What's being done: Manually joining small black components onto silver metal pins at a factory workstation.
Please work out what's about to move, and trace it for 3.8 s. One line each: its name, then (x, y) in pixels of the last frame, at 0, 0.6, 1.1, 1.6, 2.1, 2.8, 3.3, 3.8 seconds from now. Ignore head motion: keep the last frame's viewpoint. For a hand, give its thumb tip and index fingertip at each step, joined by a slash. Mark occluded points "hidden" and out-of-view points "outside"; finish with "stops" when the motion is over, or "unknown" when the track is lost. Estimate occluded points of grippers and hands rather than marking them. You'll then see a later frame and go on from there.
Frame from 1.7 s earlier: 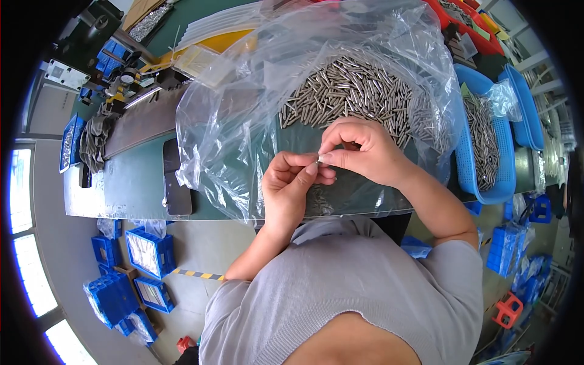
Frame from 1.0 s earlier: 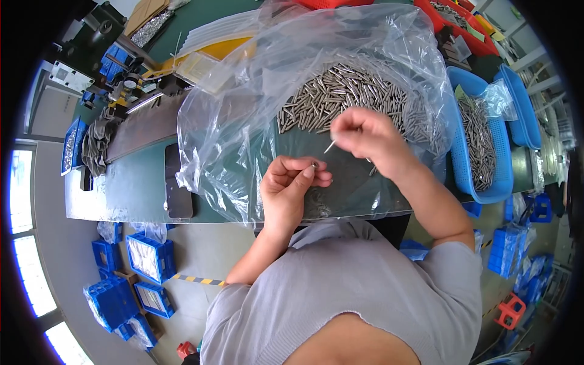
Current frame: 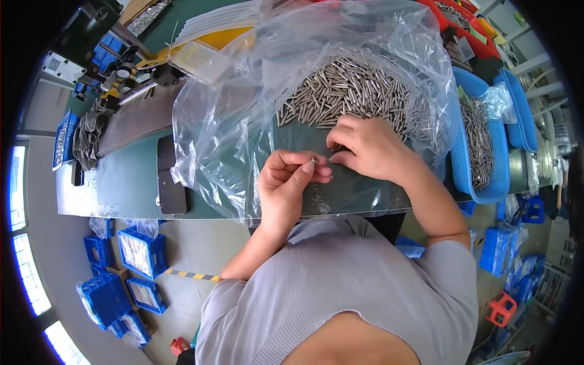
silver metal pin: hidden hidden hidden hidden (323, 151) (315, 156) (329, 124) hidden
right hand: (340, 154)/(339, 146) (328, 147)/(329, 146) (323, 154)/(327, 152) (340, 146)/(344, 141) (334, 145)/(333, 142) (323, 157)/(325, 155) (329, 127)/(330, 121) (328, 145)/(333, 139)

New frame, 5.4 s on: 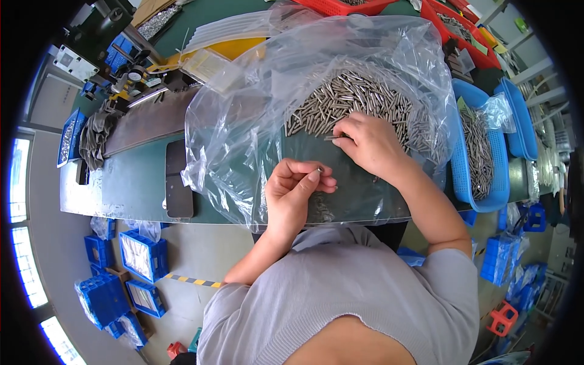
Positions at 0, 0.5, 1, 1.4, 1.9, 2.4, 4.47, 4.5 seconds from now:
silver metal pin: hidden (330, 152) (332, 153) (328, 168) (339, 151) hidden hidden hidden
right hand: (340, 142)/(345, 136) (344, 150)/(345, 143) (346, 148)/(348, 147) (340, 163)/(343, 160) (349, 139)/(347, 143) (340, 138)/(338, 133) (481, 128)/(481, 125) (480, 129)/(480, 126)

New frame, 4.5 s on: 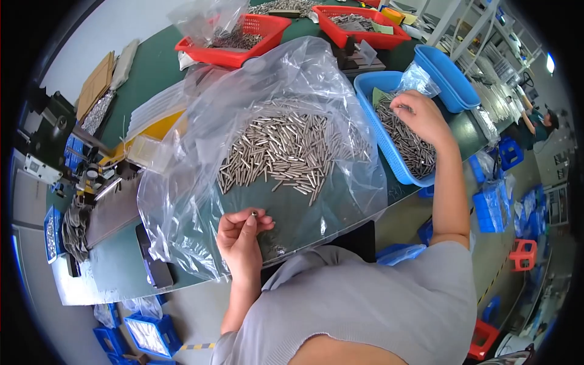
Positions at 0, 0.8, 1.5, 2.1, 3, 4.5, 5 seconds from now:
right hand: (400, 108)/(399, 105) (318, 192)/(309, 178) (273, 181)/(267, 175) (263, 195)/(262, 193) (262, 207)/(261, 205) (272, 196)/(274, 190) (267, 208)/(269, 202)

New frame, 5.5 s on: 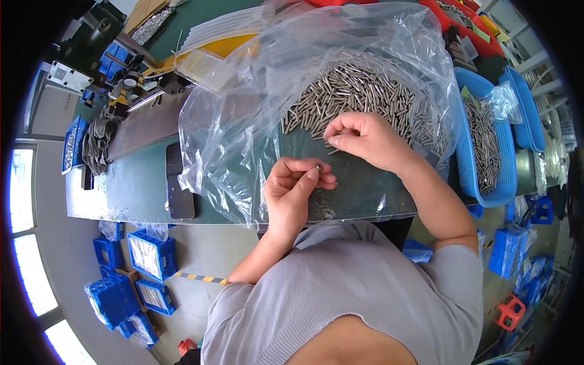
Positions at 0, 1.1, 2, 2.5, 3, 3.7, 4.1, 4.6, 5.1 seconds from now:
silver metal pin: hidden (324, 147) (358, 126) hidden hidden hidden hidden hidden hidden
silver metal pin: hidden hidden hidden hidden (323, 162) (348, 123) hidden hidden hidden
silver metal pin: hidden hidden hidden hidden hidden hidden hidden (322, 153) (314, 163)
right hand: (335, 139)/(332, 138) (334, 143)/(338, 139) (358, 109)/(354, 119) (342, 146)/(341, 139) (333, 153)/(338, 150) (353, 106)/(347, 114) (319, 142)/(319, 135) (330, 142)/(332, 142) (323, 162)/(326, 158)

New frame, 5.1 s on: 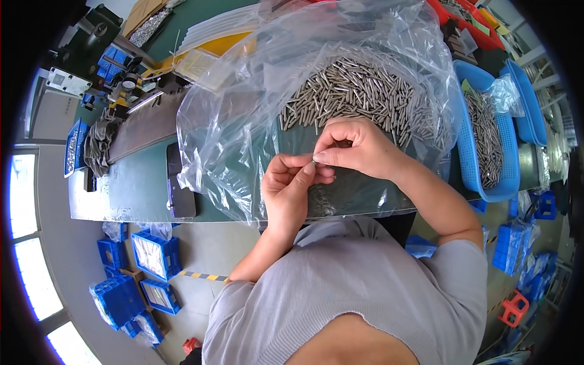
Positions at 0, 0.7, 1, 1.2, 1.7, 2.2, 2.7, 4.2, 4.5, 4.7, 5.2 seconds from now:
silver metal pin: hidden hidden hidden (329, 151) (317, 159) (350, 125) hidden hidden hidden hidden hidden
right hand: (323, 158)/(326, 154) (339, 145)/(338, 137) (332, 148)/(335, 142) (335, 138)/(335, 141) (323, 158)/(327, 155) (353, 110)/(348, 122) (348, 152)/(347, 146) (333, 140)/(334, 142) (332, 136)/(336, 136) (331, 145)/(339, 139) (328, 142)/(321, 142)

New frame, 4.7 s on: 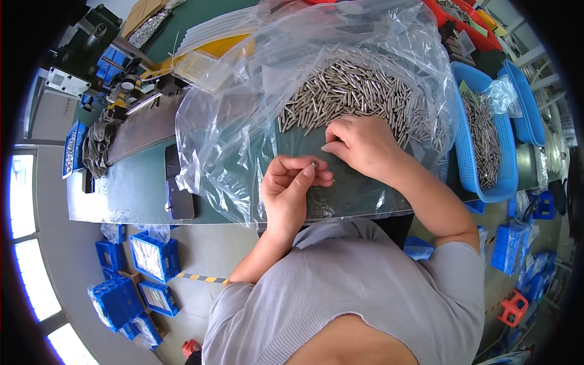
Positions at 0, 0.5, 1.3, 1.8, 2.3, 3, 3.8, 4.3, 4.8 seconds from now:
small dark metal sleeve: (314, 163) (314, 164) (308, 167) (315, 161) (316, 165) (322, 168) (332, 165) stops
silver metal pin: hidden (318, 154) (386, 123) hidden hidden hidden hidden hidden hidden
silver metal pin: hidden hidden hidden hidden hidden (342, 164) (337, 162) (352, 146) hidden
left hand: (308, 167)/(309, 163) (307, 166)/(309, 161) (302, 168)/(303, 164) (308, 164)/(308, 159) (308, 168)/(309, 164) (316, 173)/(317, 168) (325, 166)/(327, 161) (324, 169)/(325, 164) (323, 169)/(323, 164)
right hand: (330, 147)/(338, 141) (326, 144)/(320, 144) (407, 127)/(408, 120) (491, 119)/(491, 109) (383, 150)/(389, 146) (344, 156)/(338, 151) (346, 159)/(346, 157) (366, 136)/(363, 136) (369, 146)/(368, 140)

